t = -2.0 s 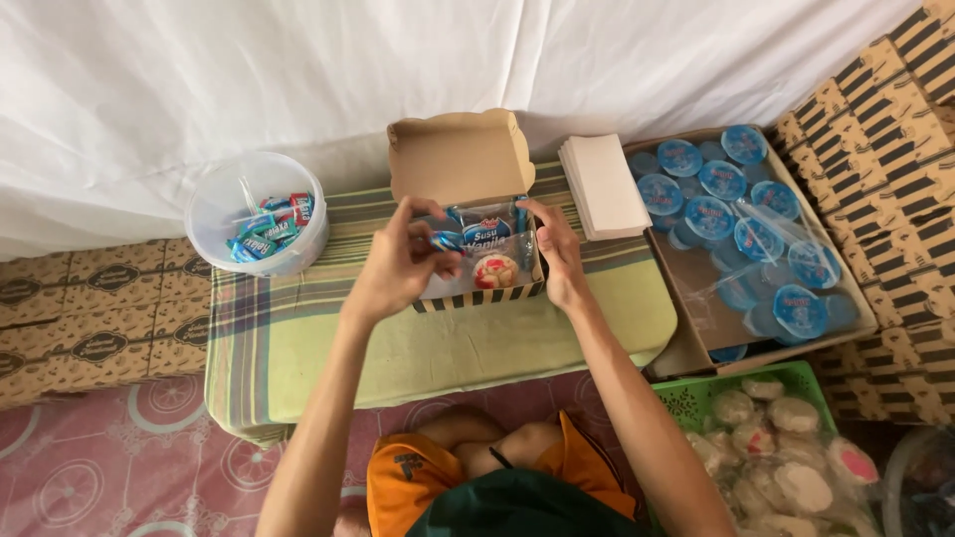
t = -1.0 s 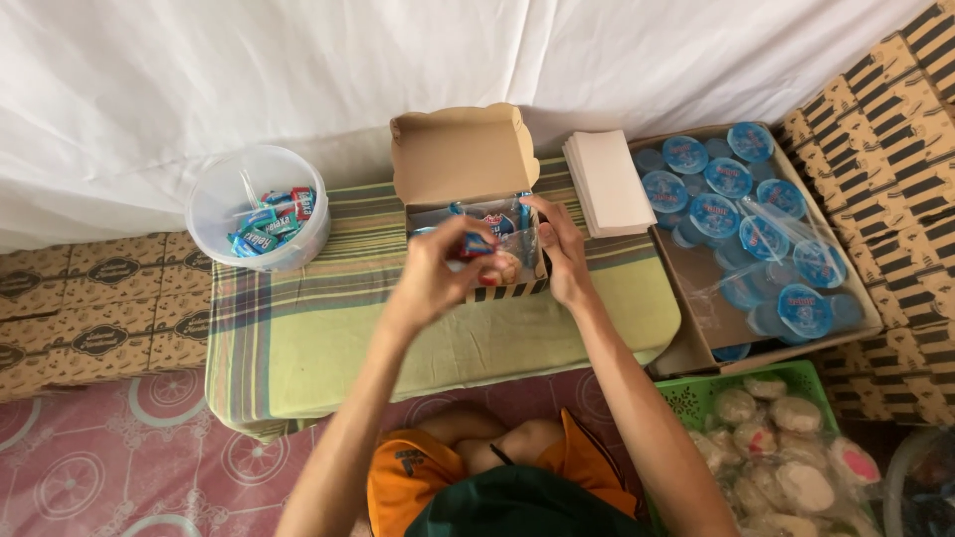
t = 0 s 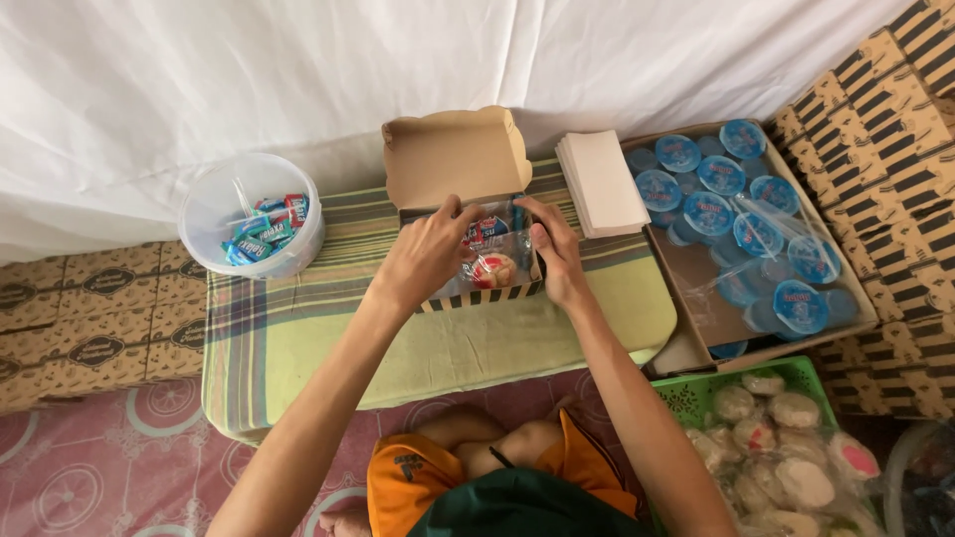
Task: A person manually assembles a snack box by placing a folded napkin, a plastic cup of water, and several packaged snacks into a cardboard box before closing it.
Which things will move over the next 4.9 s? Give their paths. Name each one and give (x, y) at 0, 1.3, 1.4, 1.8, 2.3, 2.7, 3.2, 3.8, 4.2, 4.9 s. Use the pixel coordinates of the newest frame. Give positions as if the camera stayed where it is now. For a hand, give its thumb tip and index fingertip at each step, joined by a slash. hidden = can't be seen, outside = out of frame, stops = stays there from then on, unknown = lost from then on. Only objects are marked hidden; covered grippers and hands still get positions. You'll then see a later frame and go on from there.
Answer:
red and blue wrapped candy: (479, 231) (459, 236) (459, 236) (459, 236) (459, 236) (459, 236) hidden hidden hidden hidden
left hand: (466, 253)/(474, 219) (382, 188)/(376, 174) (385, 194)/(378, 175) (382, 223)/(381, 197) (388, 227)/(390, 218) (389, 231)/(393, 217) (382, 233)/(396, 220) (402, 246)/(399, 215) (393, 251)/(399, 207) (391, 282)/(392, 259)
right hand: (538, 220)/(513, 197) (525, 227)/(524, 197) (526, 227)/(524, 199) (528, 227)/(523, 211) (544, 216)/(526, 217) (550, 215)/(531, 193) (551, 215)/(524, 200) (533, 223)/(519, 193) (531, 215)/(517, 189) (544, 218)/(523, 194)

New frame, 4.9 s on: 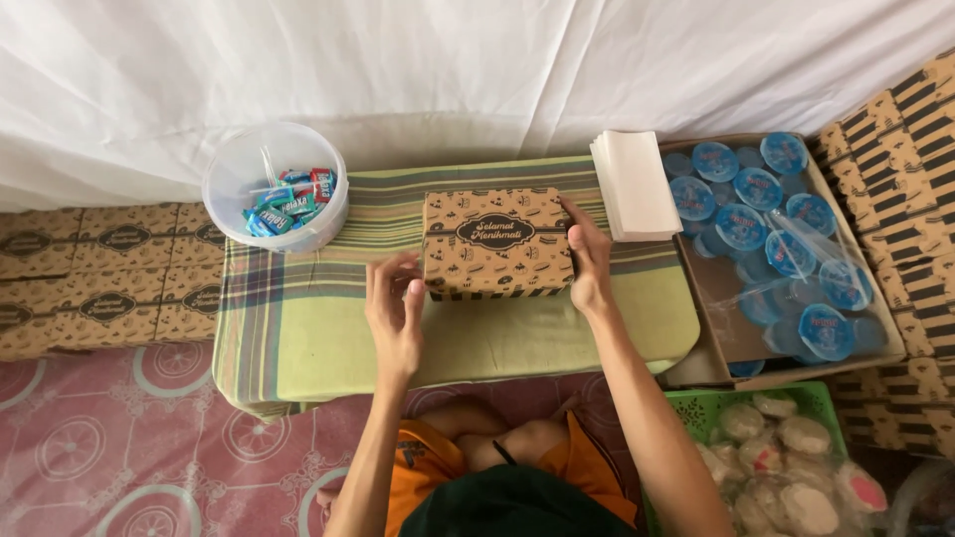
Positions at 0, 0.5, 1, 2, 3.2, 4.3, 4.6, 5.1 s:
patterned cardboard snack box: (497, 243) (495, 243) (493, 243) (492, 242) (497, 249) (482, 256) (301, 321) (57, 375)
left hand: (414, 276)/(415, 251) (421, 281)/(418, 260) (414, 272)/(418, 258) (430, 272)/(422, 256) (467, 210)/(444, 194) (473, 289)/(367, 288) (295, 375)/(286, 381) (23, 443)/outside
right hand: (578, 223)/(556, 194) (572, 221)/(555, 196) (567, 223)/(552, 197) (560, 227)/(552, 194) (547, 245)/(552, 190) (603, 212)/(570, 203) (591, 219)/(563, 214) (571, 220)/(553, 217)

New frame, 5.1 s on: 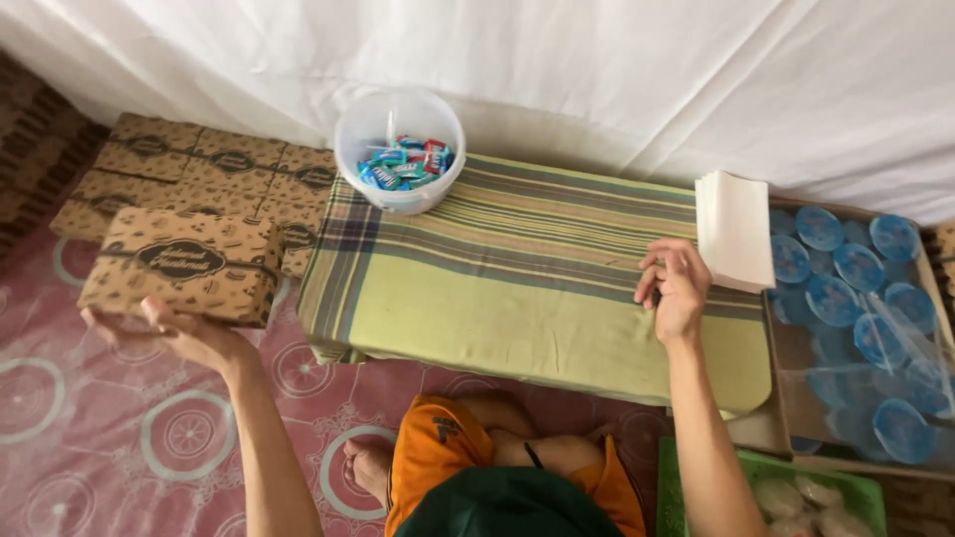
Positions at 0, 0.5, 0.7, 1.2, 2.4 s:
patterned cardboard snack box: (185, 267) (206, 304) (205, 305) (197, 298) (176, 289)
left hand: (147, 316)/(94, 315) (167, 318)/(140, 330) (174, 325)/(146, 330) (216, 328)/(198, 331) (203, 313)/(186, 314)
right hand: (672, 257)/(653, 250) (656, 257)/(646, 251) stops

